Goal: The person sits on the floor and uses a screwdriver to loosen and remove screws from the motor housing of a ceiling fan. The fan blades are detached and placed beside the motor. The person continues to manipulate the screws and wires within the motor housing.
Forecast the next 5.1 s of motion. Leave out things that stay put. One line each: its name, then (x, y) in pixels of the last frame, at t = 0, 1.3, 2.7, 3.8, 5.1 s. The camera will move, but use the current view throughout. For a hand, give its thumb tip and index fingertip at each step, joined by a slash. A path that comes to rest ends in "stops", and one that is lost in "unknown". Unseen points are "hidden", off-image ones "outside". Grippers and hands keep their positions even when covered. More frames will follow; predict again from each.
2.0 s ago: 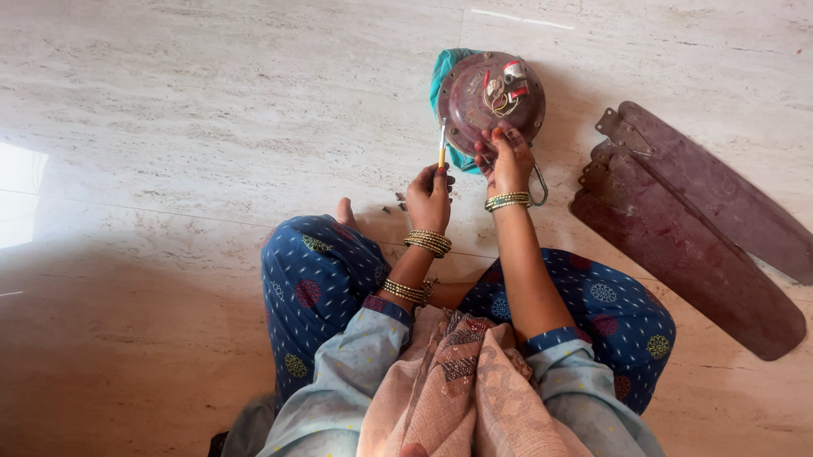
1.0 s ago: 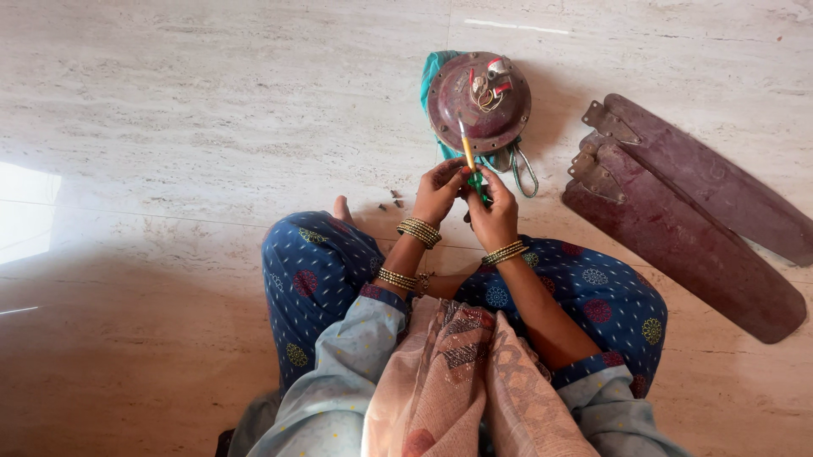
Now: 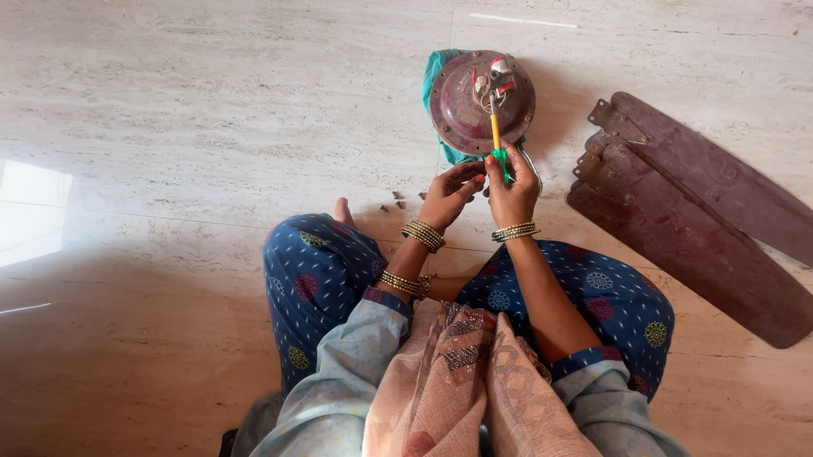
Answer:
right hand: (488, 157)/(499, 141) (497, 148)/(505, 145) (505, 163)/(520, 148) (496, 157)/(510, 141) (515, 155)/(499, 158)

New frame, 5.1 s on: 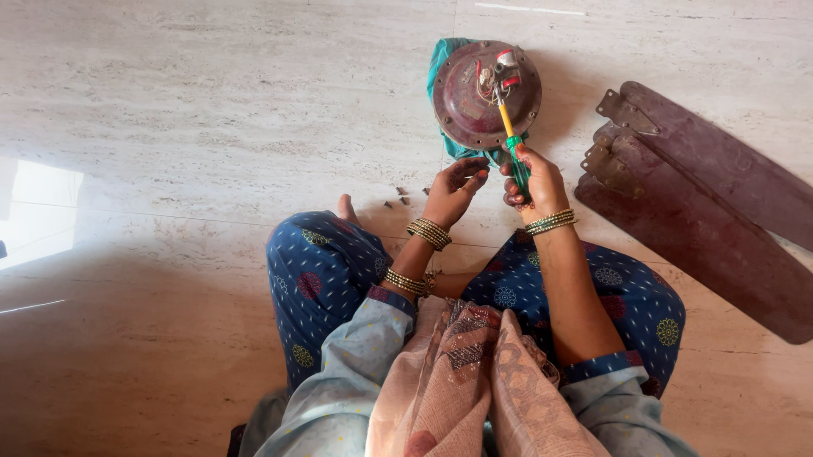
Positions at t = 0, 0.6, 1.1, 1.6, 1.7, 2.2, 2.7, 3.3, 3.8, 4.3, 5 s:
screwdriver with green handle and yellow shaft: (512, 138) (504, 143) (447, 178) (435, 182) (436, 181) (435, 181) (444, 181) (518, 147) (514, 131) stops
left hand: (485, 176)/(488, 163) (486, 174)/(488, 161) (454, 158)/(462, 157) (438, 165)/(448, 162) (438, 166)/(448, 163) (439, 163)/(447, 163) (435, 155)/(445, 152) (481, 163)/(480, 156) stops
right hand: (523, 148)/(507, 151) (507, 152)/(504, 141) (471, 180)/(465, 172) (487, 99)/(497, 101) (488, 101)/(497, 103) (483, 101)/(496, 95) (463, 196)/(466, 169) (514, 170)/(520, 149) (510, 150)/(520, 130) (506, 154)/(516, 131) (510, 137)/(507, 135)

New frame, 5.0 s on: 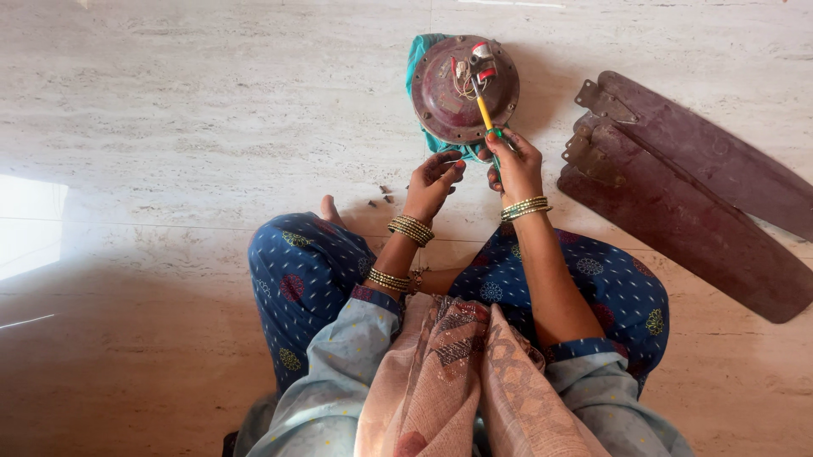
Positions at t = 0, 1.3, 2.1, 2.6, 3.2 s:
screwdriver with green handle and yellow shaft: (490, 128) (443, 180) (436, 225) (445, 231) (445, 231)
left hand: (461, 164)/(459, 156) (446, 166)/(449, 164) (379, 145)/(384, 141) (463, 161)/(440, 126) (464, 142)/(457, 131)
right hand: (490, 135)/(488, 133) (444, 205)/(449, 186) (455, 231)/(442, 220) (546, 184)/(559, 159) (675, 161)/(678, 156)

